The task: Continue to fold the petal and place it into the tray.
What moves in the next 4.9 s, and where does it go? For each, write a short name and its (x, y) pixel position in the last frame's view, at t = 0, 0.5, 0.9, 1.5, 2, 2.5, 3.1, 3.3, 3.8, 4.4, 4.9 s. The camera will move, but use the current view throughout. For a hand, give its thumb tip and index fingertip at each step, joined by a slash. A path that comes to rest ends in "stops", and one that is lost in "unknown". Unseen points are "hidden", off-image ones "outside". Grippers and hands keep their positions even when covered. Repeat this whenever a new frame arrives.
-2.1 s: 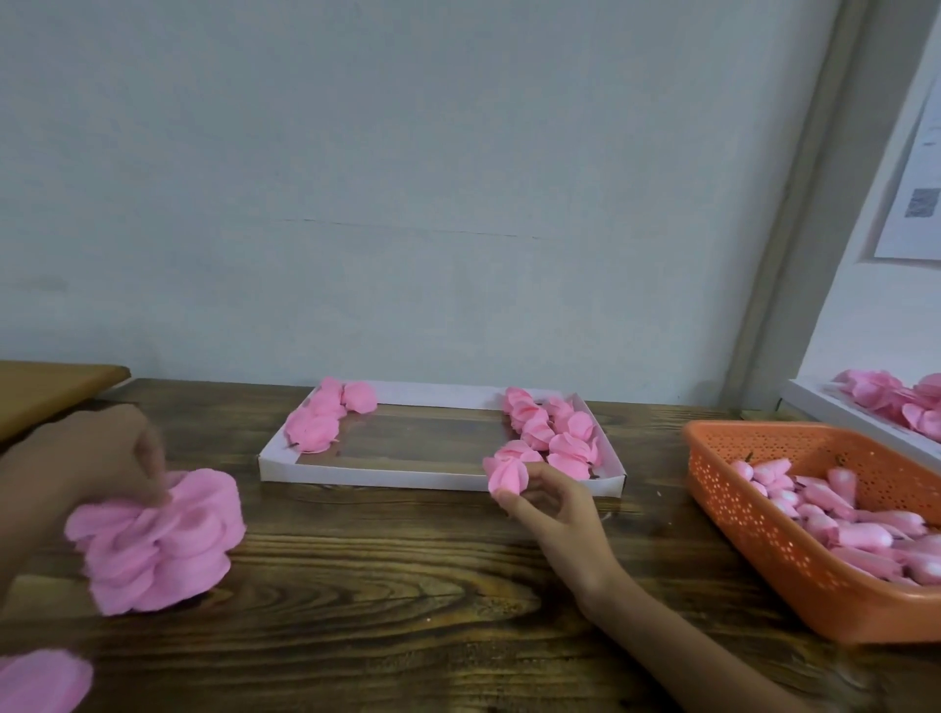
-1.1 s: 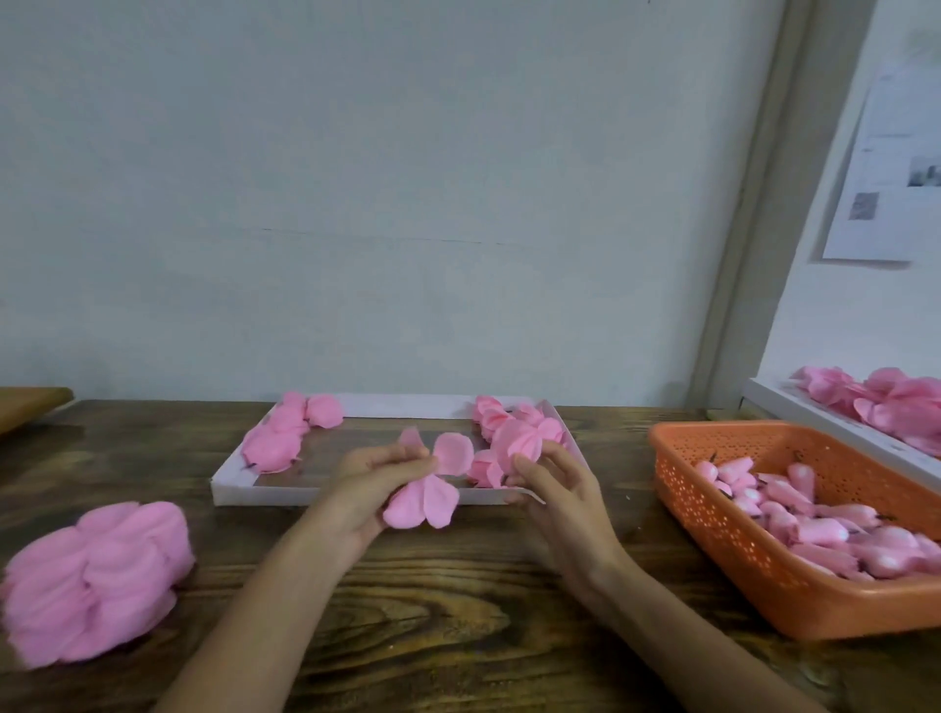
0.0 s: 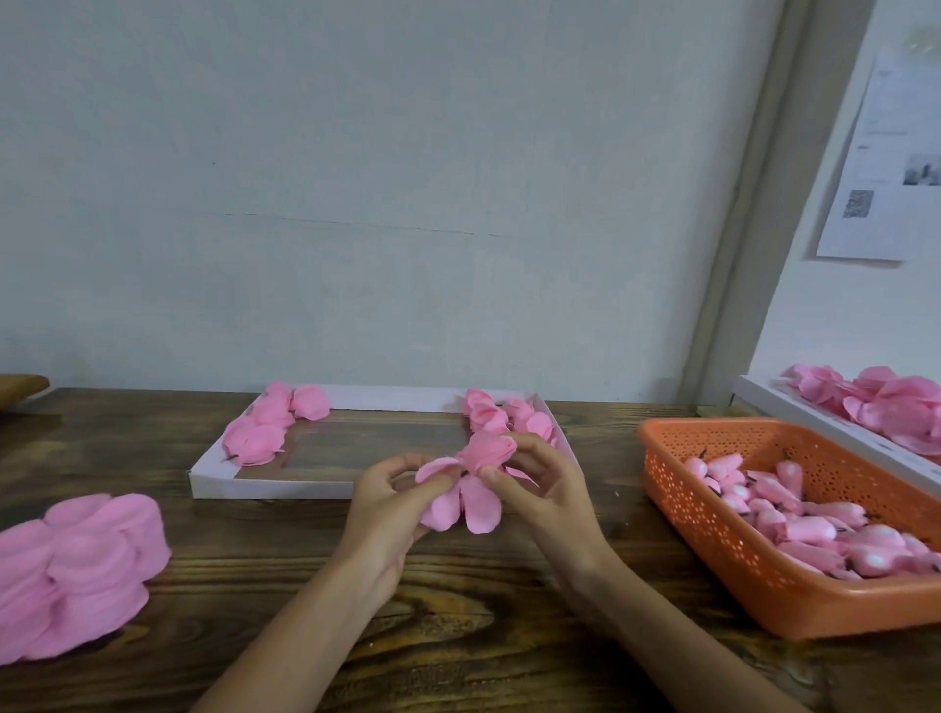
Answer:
pink fabric rosebud: (490, 450) (488, 452) (486, 458) (491, 469) (483, 476) (493, 466) (490, 478) (491, 478) (500, 464) (513, 457) (500, 477)
pink five-lobed petal sheet: (466, 492) (467, 496) (470, 508) (455, 500) (471, 519) (480, 513) (479, 517) (480, 518) (478, 509) (487, 493) (489, 510)
left hand: (459, 467)/(448, 463) (465, 467)/(469, 453) (463, 466)/(476, 452) (452, 462)/(446, 458) (462, 459)/(466, 451) (478, 468)/(473, 437) (465, 466)/(465, 467) (465, 469)/(469, 466) (464, 479)/(475, 454) (486, 507)/(476, 482) (467, 473)/(473, 475)
right hand: (485, 469)/(487, 442) (481, 471)/(479, 443) (474, 481)/(492, 433) (479, 486)/(473, 459) (469, 495)/(471, 471) (478, 486)/(483, 452) (474, 495)/(478, 460) (472, 498)/(479, 464) (483, 483)/(490, 450) (503, 473)/(503, 451) (484, 496)/(484, 470)

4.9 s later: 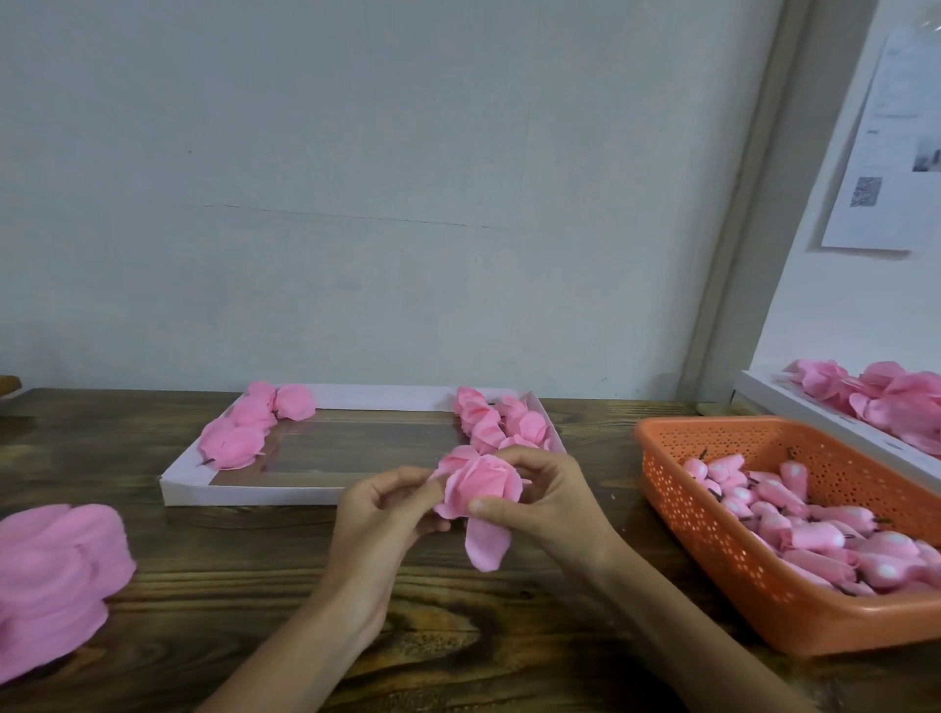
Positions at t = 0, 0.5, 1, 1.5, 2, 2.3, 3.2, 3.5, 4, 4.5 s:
pink fabric rosebud: (487, 484) (446, 501) (432, 508) (389, 509) (389, 506) (396, 509) (408, 506) (396, 509) (411, 505) (396, 506)
pink five-lobed petal sheet: (475, 519) (449, 527) (437, 541) (403, 532) (402, 527) (405, 531) (413, 524) (408, 529) (420, 526) (402, 523)
left hand: (451, 480)/(458, 481) (439, 468)/(450, 463) (401, 451)/(458, 494) (360, 458)/(427, 483) (359, 453)/(426, 485) (367, 455)/(423, 490) (376, 446)/(435, 485) (365, 452)/(433, 488) (378, 447)/(430, 492) (366, 451)/(417, 491)
right hand: (469, 505)/(471, 477) (425, 521)/(434, 493) (408, 542)/(440, 511) (407, 569)/(428, 511) (406, 556)/(442, 518) (409, 561)/(425, 516) (406, 545)/(438, 522) (412, 552)/(437, 527) (429, 538)/(454, 532) (420, 548)/(434, 516)

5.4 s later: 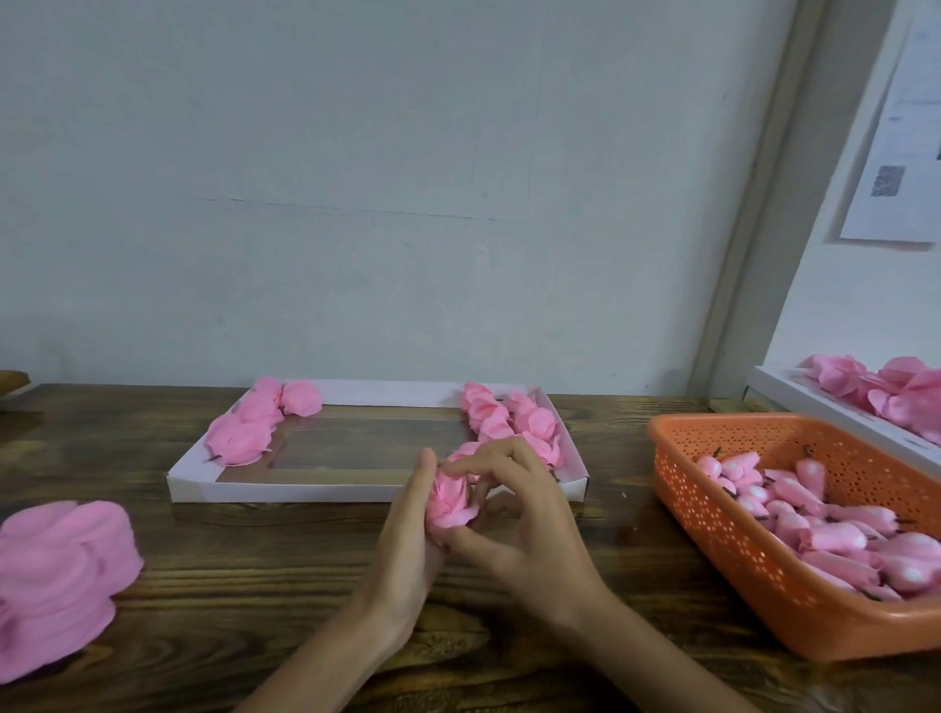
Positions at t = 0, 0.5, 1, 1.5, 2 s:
pink fabric rosebud: (450, 498) (472, 515) (440, 509) (409, 487) (428, 392)
pink five-lobed petal sheet: (450, 512) (467, 526) (440, 516) (409, 490) (428, 393)
left hand: (435, 442)/(489, 459) (528, 574)/(501, 490) (491, 514)/(502, 505) (436, 448)/(451, 479) (399, 431)/(387, 411)
right hand: (442, 526)/(445, 473) (458, 542)/(455, 486) (460, 500)/(449, 488) (425, 520)/(431, 459) (431, 411)/(431, 391)

